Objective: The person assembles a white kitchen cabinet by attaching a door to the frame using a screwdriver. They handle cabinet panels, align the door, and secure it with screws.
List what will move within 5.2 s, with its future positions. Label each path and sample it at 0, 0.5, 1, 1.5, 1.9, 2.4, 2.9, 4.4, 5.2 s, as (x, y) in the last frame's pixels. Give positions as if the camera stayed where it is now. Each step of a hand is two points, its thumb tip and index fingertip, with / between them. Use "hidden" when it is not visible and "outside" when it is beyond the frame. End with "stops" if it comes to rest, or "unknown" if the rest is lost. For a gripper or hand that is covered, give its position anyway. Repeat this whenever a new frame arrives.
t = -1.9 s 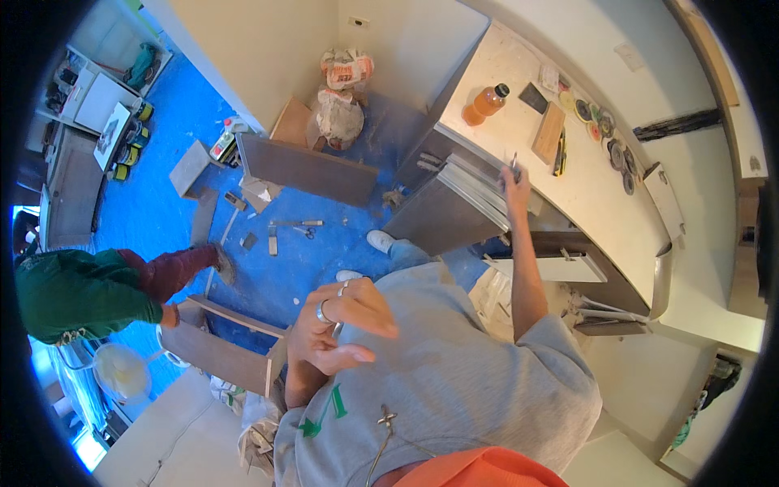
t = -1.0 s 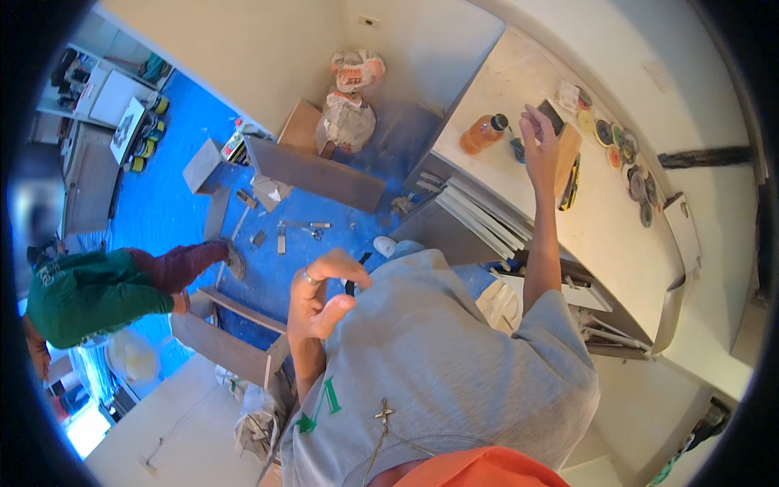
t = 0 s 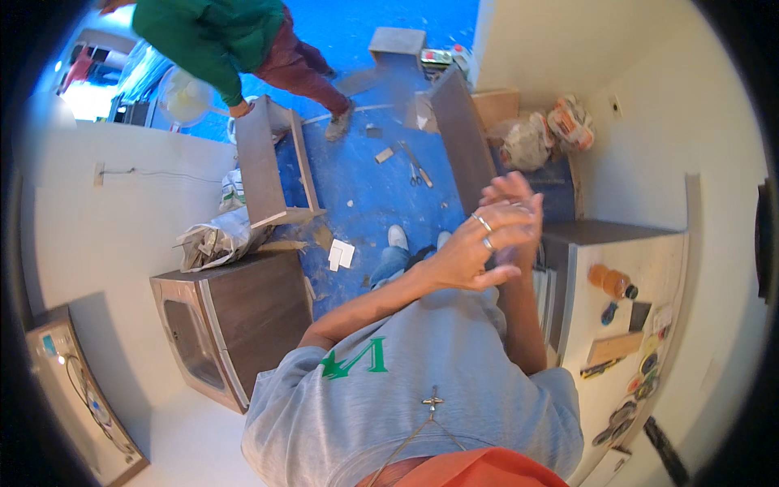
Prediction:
left hand: (514, 267)/(527, 238) (370, 207)/(361, 182) (361, 219)/(357, 194) (365, 199)/(358, 176) (391, 185)/(382, 164) (387, 181)/(375, 167) (359, 216)/(355, 219) (364, 209)/(364, 212) (369, 210)/(369, 212)
right hand: (541, 195)/(511, 174) (493, 150)/(486, 131) (351, 179)/(360, 160) (362, 148)/(370, 123) (389, 118)/(395, 97) (407, 124)/(414, 111) (475, 192)/(477, 197) (444, 174)/(444, 175) (446, 172)/(444, 176)

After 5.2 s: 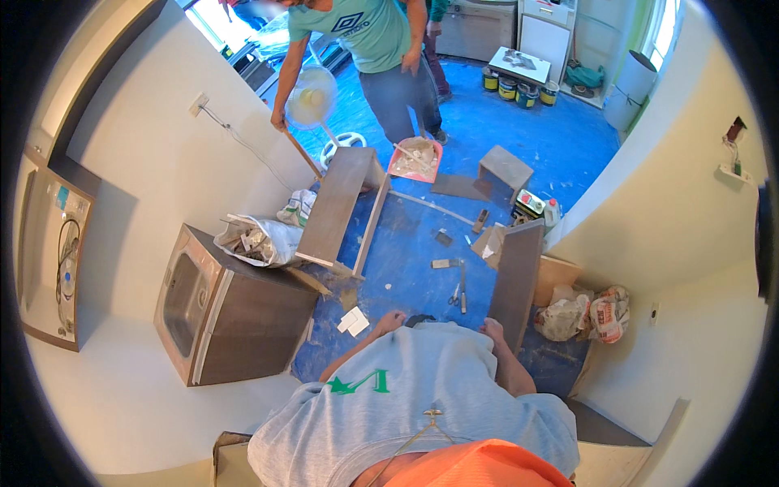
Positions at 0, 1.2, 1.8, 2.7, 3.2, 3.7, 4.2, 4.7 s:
left hand: (405, 315)/(403, 316) (376, 361)/(379, 360) (359, 383)/(363, 380) (437, 423)/(441, 419) (439, 439)/(441, 433) (383, 459)/(389, 455) (356, 429)/(362, 426) (363, 438)/(364, 437)
right hand: (484, 317)/(481, 317) (439, 316)/(443, 317) (415, 315)/(420, 315) (333, 382)/(336, 382) (361, 370)/(366, 369) (334, 444)/(334, 443) (367, 331)/(373, 328) (353, 351)/(359, 350)

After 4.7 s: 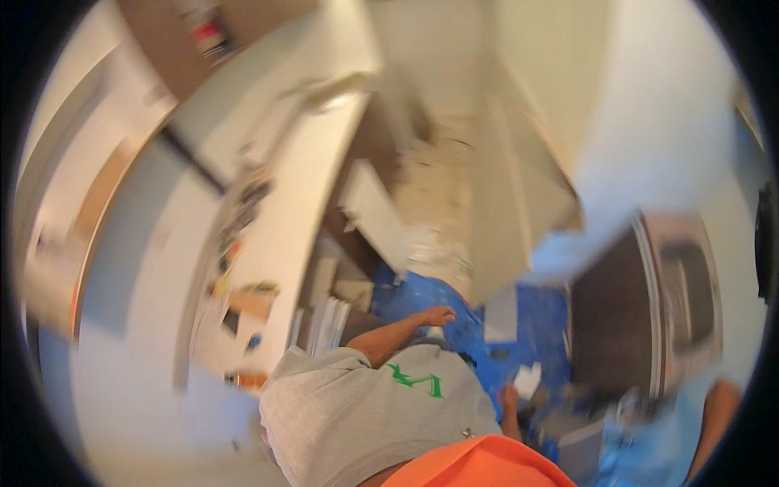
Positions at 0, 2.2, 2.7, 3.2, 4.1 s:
brown and white hinged cabinet door: (360, 326) (360, 326) (360, 326) (360, 326) (377, 362)
brown and white hinged cabinet door: (338, 344) (338, 344) (338, 344) (338, 344) (355, 350)
right hand: (507, 382)/(502, 385) (417, 239)/(421, 243) (386, 273)/(385, 276) (355, 313)/(345, 312) (357, 339)/(341, 335)

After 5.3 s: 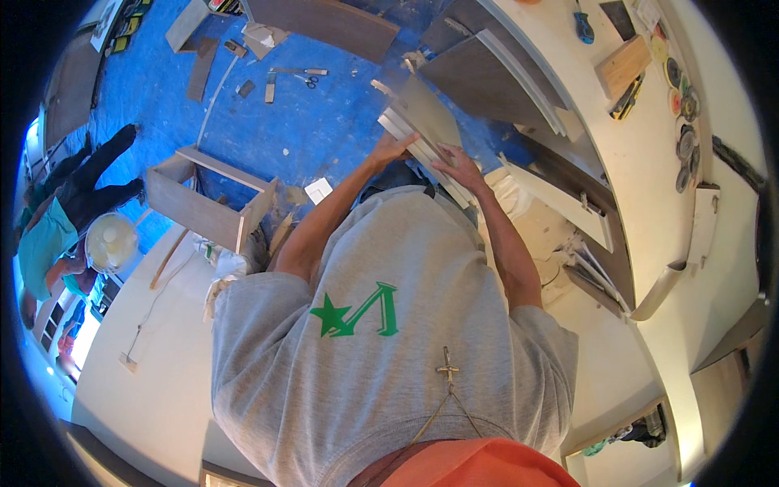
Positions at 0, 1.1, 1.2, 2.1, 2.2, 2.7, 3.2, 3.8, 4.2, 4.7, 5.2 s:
brown and white hinged cabinet door: (415, 145) (409, 145) (409, 145) (412, 142) (412, 143) (410, 150) (407, 154) (411, 151) (435, 129) (437, 116) (445, 108)
brown and white hinged cabinet door: (431, 119) (445, 113) (452, 106) (450, 101) (452, 103) (443, 133) (440, 136) (434, 143) (447, 124) (457, 112) (475, 94)
left hand: (419, 134)/(412, 125) (405, 145)/(396, 140) (404, 145)/(396, 140) (405, 144)/(397, 138) (405, 145)/(397, 138) (400, 145)/(393, 139) (399, 138)/(395, 136) (406, 126)/(415, 132) (424, 108)/(432, 116) (367, 112)/(365, 121) (343, 153)/(344, 161)
right hand: (433, 166)/(441, 144) (466, 139)/(467, 126) (472, 133)/(475, 120) (464, 123)/(471, 112) (462, 124)/(469, 113) (440, 144)/(447, 132) (434, 150)/(438, 140) (415, 164)/(433, 141) (447, 140)/(454, 128) (461, 139)/(475, 119) (483, 117)/(498, 99)

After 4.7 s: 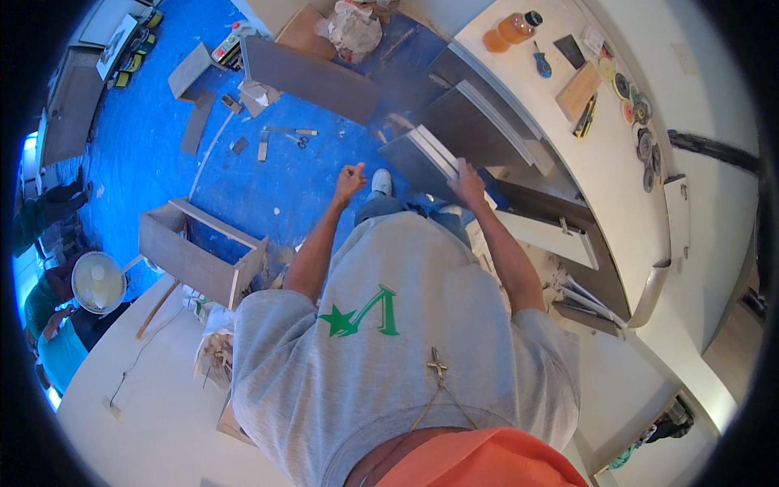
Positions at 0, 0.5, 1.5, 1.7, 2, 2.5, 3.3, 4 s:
brown and white hinged cabinet door: (422, 167) (429, 161) (440, 151) (439, 149) (447, 154) stops
brown and white hinged cabinet door: (443, 157) (457, 140) (472, 122) (473, 121) (481, 134) stops
left hand: (363, 163)/(360, 173) (340, 203)/(340, 212) (345, 215)/(347, 222) (347, 213)/(348, 221) (348, 210)/(349, 218) (363, 204)/(367, 212) (360, 254)/(366, 261) (328, 261)/(338, 267)
right hand: (448, 182)/(458, 162) (465, 161)/(476, 143) (481, 139)/(490, 122) (479, 141)/(489, 124) (466, 167)/(475, 151) (506, 151)/(514, 137) (458, 184)/(460, 165) (401, 185)/(401, 167)

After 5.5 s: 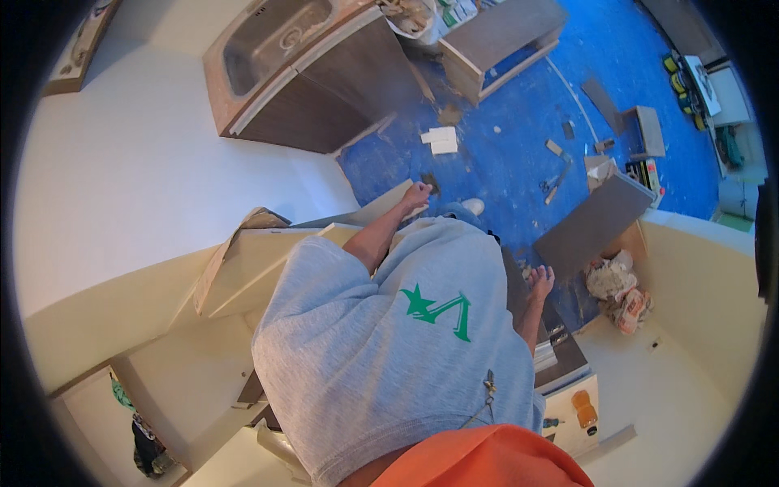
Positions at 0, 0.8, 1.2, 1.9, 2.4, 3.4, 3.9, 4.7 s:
left hand: (433, 187)/(428, 190) (438, 175)/(432, 179) (434, 183)/(429, 182) (509, 205)/(504, 203) (521, 238)/(516, 235) (512, 229)/(506, 224) (504, 220)/(499, 217) (501, 221)/(497, 217)
right hand: (541, 267)/(549, 267) (501, 262)/(503, 260) (517, 242)/(523, 241) (450, 322)/(451, 326) (449, 321)/(448, 323) (486, 367)/(485, 386) (485, 362)/(487, 380) (494, 354)/(499, 368)

